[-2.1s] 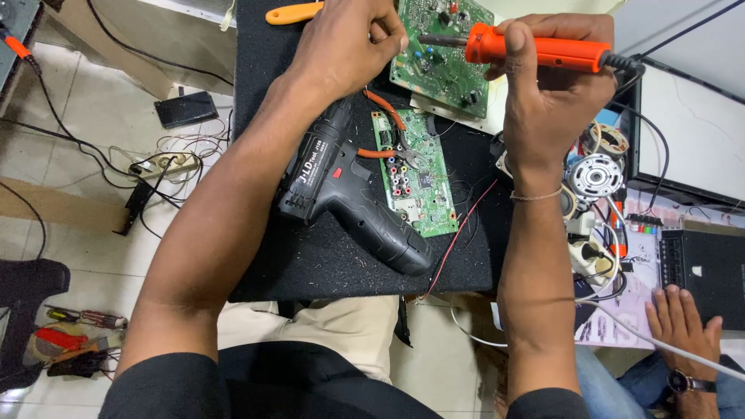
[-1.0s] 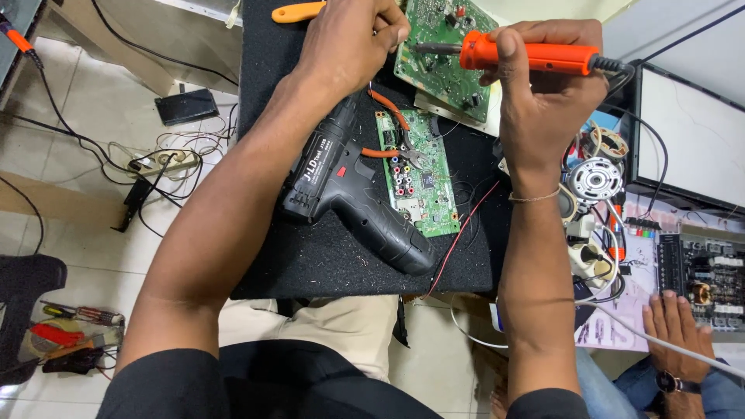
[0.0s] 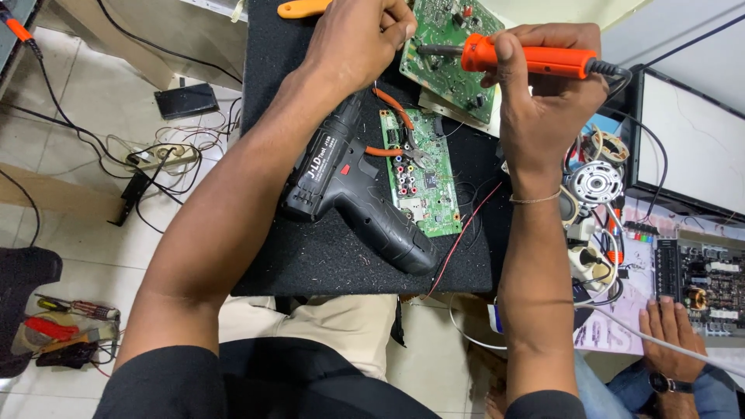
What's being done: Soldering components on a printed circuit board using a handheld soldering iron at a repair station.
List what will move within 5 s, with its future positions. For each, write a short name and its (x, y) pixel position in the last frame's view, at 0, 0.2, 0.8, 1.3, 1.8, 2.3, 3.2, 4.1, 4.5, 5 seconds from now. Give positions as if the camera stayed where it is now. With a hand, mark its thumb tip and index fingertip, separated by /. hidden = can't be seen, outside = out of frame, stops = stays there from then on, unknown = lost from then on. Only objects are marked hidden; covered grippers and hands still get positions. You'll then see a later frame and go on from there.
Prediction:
right hand: (505, 30)/(522, 38) (502, 32)/(520, 37) (501, 29)/(519, 40) (489, 33)/(512, 36) (490, 35)/(509, 32) (494, 35)/(512, 29) (503, 32)/(520, 33) (490, 36)/(512, 33) (491, 38)/(508, 32) (511, 25)/(524, 30)

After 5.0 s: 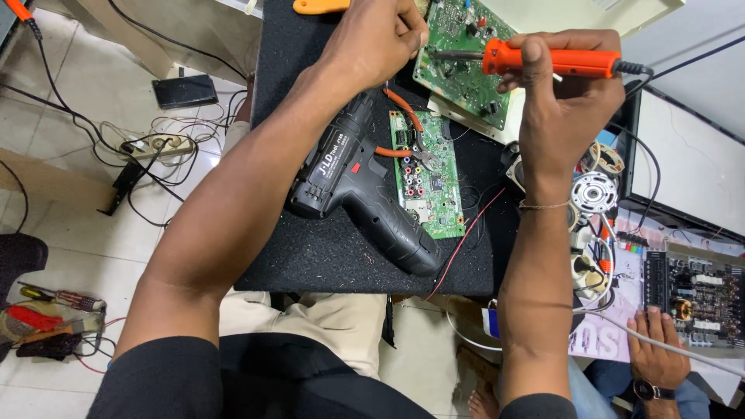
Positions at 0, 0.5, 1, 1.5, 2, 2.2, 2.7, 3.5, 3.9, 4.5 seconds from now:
orange soldering iron: (551, 61) (546, 62) (544, 63) (547, 63) (546, 64) (540, 66) (576, 62) (582, 62) stops
left hand: (424, 36)/(421, 42) (425, 39)/(423, 42) (426, 40)/(423, 41) (425, 39)/(423, 44) (426, 39)/(422, 42) (426, 41)/(424, 41) (432, 45)/(431, 46) (428, 56)/(425, 64) stops
right hand: (531, 34)/(542, 40) (526, 37)/(536, 44) (523, 40)/(537, 44) (524, 39)/(538, 45) (523, 40)/(535, 44) (513, 44)/(532, 46) (561, 34)/(571, 42) (573, 32)/(579, 41) stops

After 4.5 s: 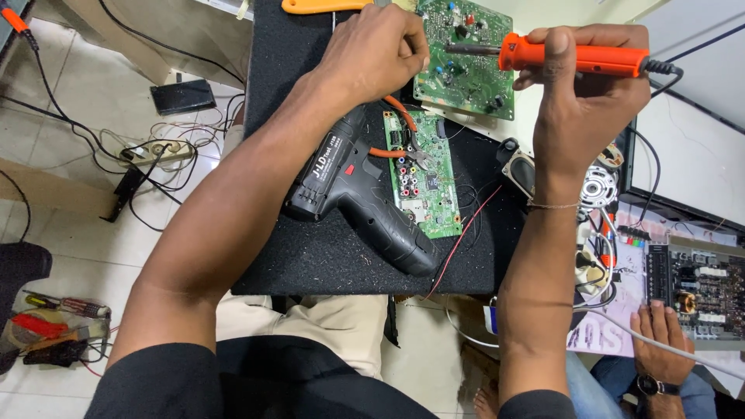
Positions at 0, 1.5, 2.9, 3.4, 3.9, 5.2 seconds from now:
orange soldering iron: (573, 57) (547, 62) (535, 66) (532, 66) (533, 66) (559, 61)
left hand: (425, 58)/(422, 62) (410, 41)/(413, 51) (415, 45)/(414, 56) (416, 47)/(414, 58) (418, 47)/(414, 59) (423, 63)/(415, 68)
right hand: (562, 28)/(570, 38) (527, 34)/(540, 44) (510, 40)/(528, 47) (507, 40)/(523, 52) (508, 40)/(524, 48) (543, 32)/(551, 46)

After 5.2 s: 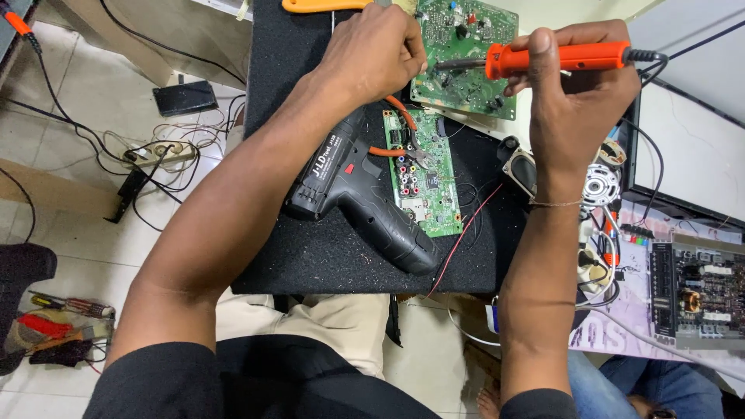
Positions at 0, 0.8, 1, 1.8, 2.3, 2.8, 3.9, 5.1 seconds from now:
orange soldering iron: (558, 58) (597, 52) (604, 51) (615, 55) (591, 57) (569, 61) (575, 69) (604, 52)
left hand: (423, 61)/(414, 66) (420, 61)/(415, 69) (425, 63)/(421, 66) (423, 39)/(426, 42) (431, 48)/(439, 43) (424, 46)/(436, 30) (430, 51)/(435, 47) (408, 15)/(414, 2)
right hand: (541, 28)/(550, 43) (594, 16)/(591, 36) (602, 16)/(599, 33) (623, 14)/(598, 40) (594, 25)/(575, 49) (562, 25)/(559, 51) (595, 33)/(599, 67) (622, 21)/(620, 49)

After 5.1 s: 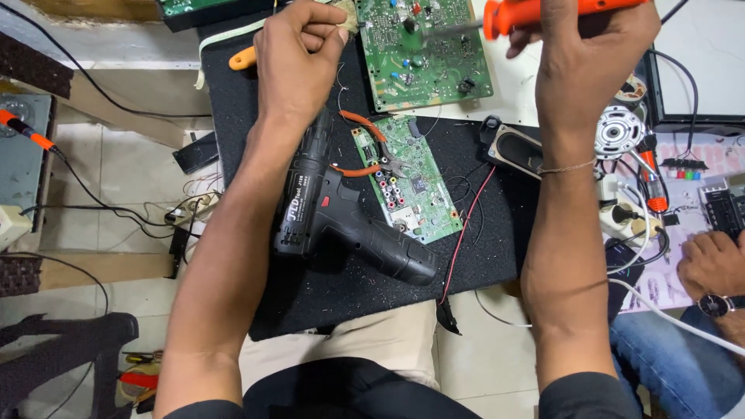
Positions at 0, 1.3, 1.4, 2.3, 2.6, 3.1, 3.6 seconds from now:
orange soldering iron: (547, 9) (520, 1) (514, 3) stops
left hand: (343, 32)/(344, 18) (347, 33)/(353, 23) (349, 34)/(353, 23) (349, 34)/(353, 25) (348, 37)/(353, 27) (350, 38)/(354, 30) (352, 44)/(361, 35)
right hand: outside outside outside outside/(501, 0) outside/(499, 7) outside/(493, 14) outside/(492, 21)

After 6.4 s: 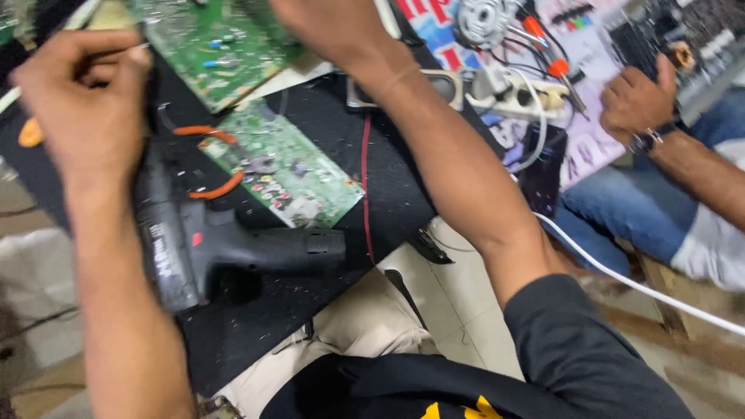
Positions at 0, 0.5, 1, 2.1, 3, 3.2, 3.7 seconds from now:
left hand: (138, 54)/(137, 39) outside/(100, 28) unknown

